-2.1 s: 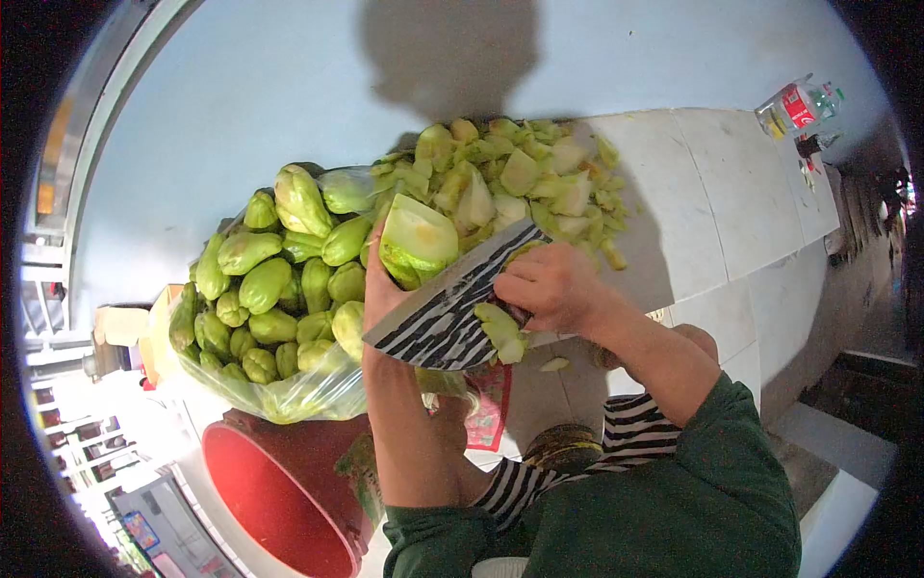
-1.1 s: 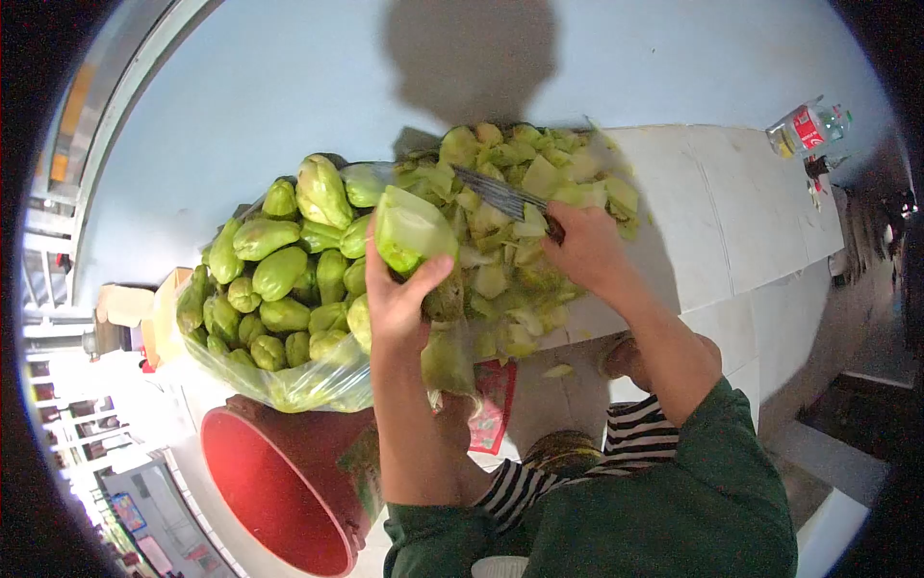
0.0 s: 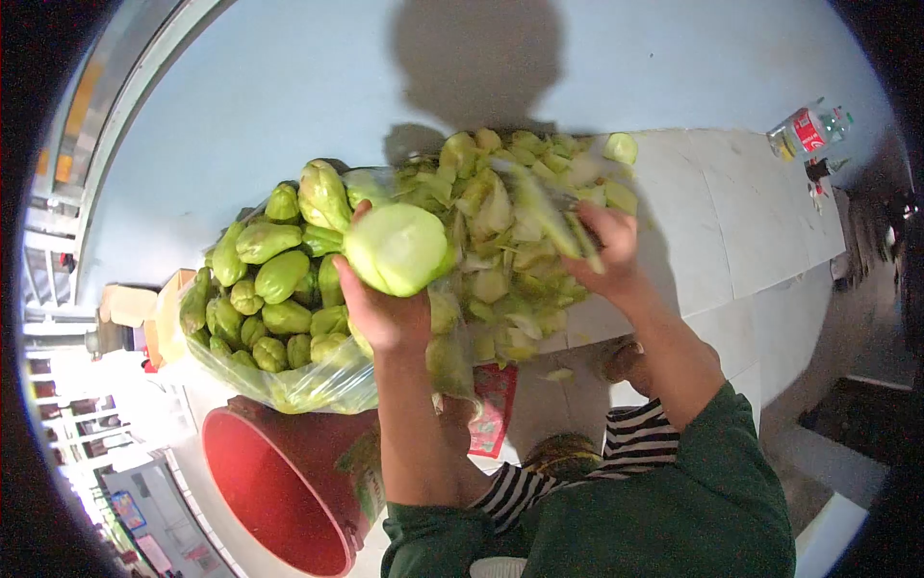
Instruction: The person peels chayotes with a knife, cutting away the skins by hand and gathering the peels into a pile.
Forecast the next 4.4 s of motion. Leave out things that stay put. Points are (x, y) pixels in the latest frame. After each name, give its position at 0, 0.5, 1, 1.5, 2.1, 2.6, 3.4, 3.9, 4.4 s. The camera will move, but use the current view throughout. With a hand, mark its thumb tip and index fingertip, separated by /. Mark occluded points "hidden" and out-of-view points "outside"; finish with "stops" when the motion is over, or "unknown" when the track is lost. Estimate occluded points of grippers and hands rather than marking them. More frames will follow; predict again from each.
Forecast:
cleaver with black-striped blade: (549, 214) (492, 251) (469, 284) (465, 305) (497, 237) (479, 260) (477, 288) (479, 264) (502, 222)
partly peeled green chayote: (397, 249) (399, 270) (432, 268) (432, 266) (465, 286) (433, 266) (451, 235) (447, 243) (443, 256)
left hand: (328, 258)/(372, 209) (356, 253)/(398, 223) (388, 247)/(426, 228) (391, 248)/(423, 232) (432, 242)/(452, 222) (405, 251)/(420, 227) (420, 241)/(445, 238) (458, 265)/(435, 242) (458, 259)/(432, 229)
right hand: (558, 229)/(573, 216) (535, 271)/(546, 256) (520, 310)/(529, 297) (525, 308)/(526, 294) (544, 259)/(550, 244) (527, 294)/(534, 268) (529, 298)/(531, 284) (528, 291)/(539, 274) (549, 257)/(553, 248)

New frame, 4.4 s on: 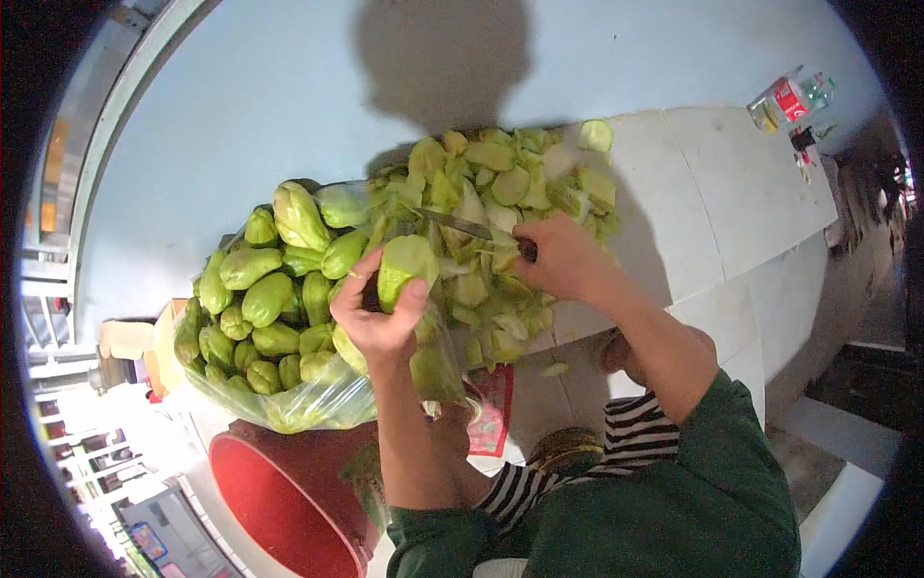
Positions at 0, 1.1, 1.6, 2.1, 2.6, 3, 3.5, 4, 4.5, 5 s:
cleaver with black-striped blade: (469, 228) (458, 249) (441, 308) (440, 302) (439, 311) (449, 276) (443, 285) (453, 266) (434, 343) (448, 287)
partly peeled green chayote: (407, 272) (405, 287) (401, 268) (401, 269) (394, 272) (401, 269) (393, 268) (384, 286) (397, 282) (386, 291)
left hand: (422, 274)/(394, 245) (359, 260)/(395, 240) (360, 260)/(406, 240) (361, 259)/(399, 243) (357, 265)/(397, 244) (373, 262)/(397, 244) (360, 266)/(393, 246) (342, 267)/(386, 248) (357, 269)/(413, 263) (354, 275)/(389, 258)
right hand: (521, 259)/(525, 249) (506, 275)/(514, 256) (494, 311)/(499, 297) (490, 311)/(497, 291) (489, 314)/(495, 299) (500, 296)/(508, 280) (502, 302)/(509, 288) (497, 293)/(503, 275) (484, 344)/(482, 336) (482, 315)/(487, 295)

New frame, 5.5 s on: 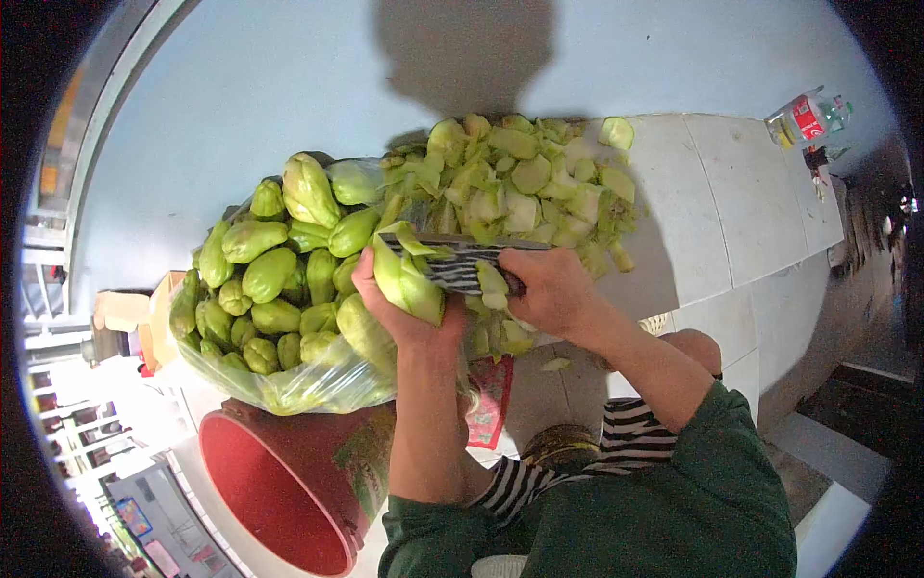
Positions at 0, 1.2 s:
cleaver with black-striped blade: (459, 263) (454, 310)
partly peeled green chayote: (407, 279) (399, 255)
right hand: (502, 293)/(512, 274) (511, 321)/(508, 303)

